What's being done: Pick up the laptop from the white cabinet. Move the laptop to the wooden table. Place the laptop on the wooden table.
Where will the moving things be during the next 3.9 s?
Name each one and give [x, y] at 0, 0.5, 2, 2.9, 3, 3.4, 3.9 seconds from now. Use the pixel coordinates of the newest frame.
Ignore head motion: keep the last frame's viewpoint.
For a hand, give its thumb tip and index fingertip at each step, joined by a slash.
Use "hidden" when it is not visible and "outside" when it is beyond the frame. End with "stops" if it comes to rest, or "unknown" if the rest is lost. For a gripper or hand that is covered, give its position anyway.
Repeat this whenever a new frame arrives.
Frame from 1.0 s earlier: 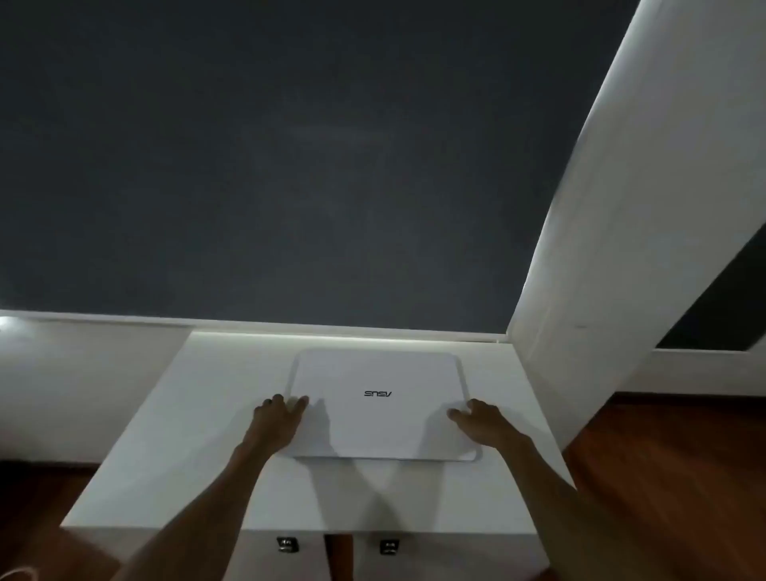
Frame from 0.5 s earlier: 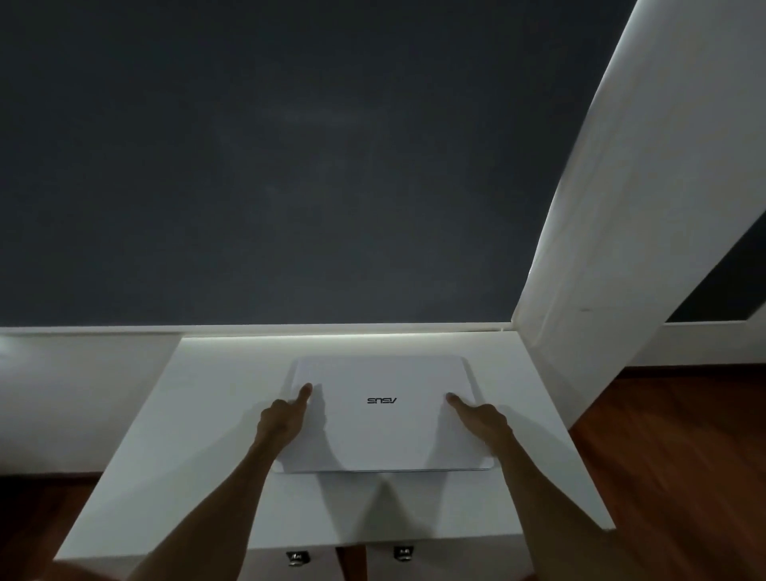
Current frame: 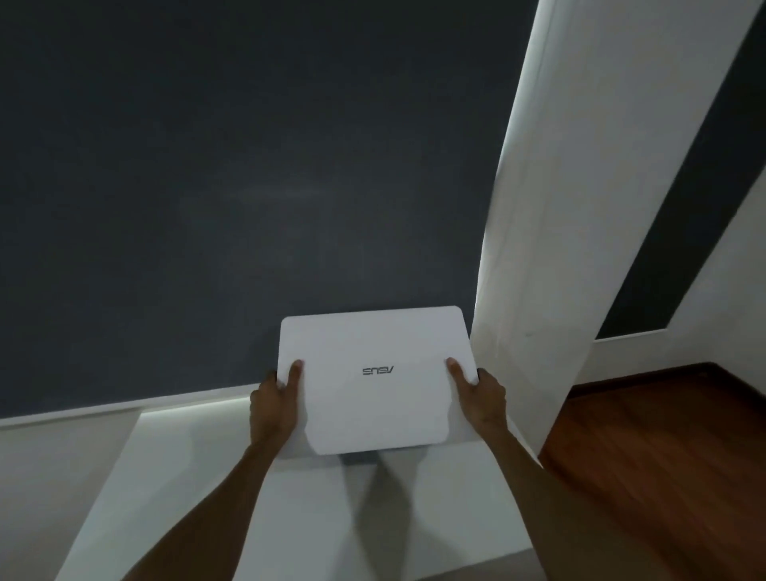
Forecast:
white ASUS laptop: [377, 379] [489, 333] outside outside outside outside outside
left hand: [298, 361]/[290, 379] [400, 302]/[392, 310] outside outside outside outside outside
right hand: [450, 359]/[459, 381] [615, 327]/[596, 350] unknown

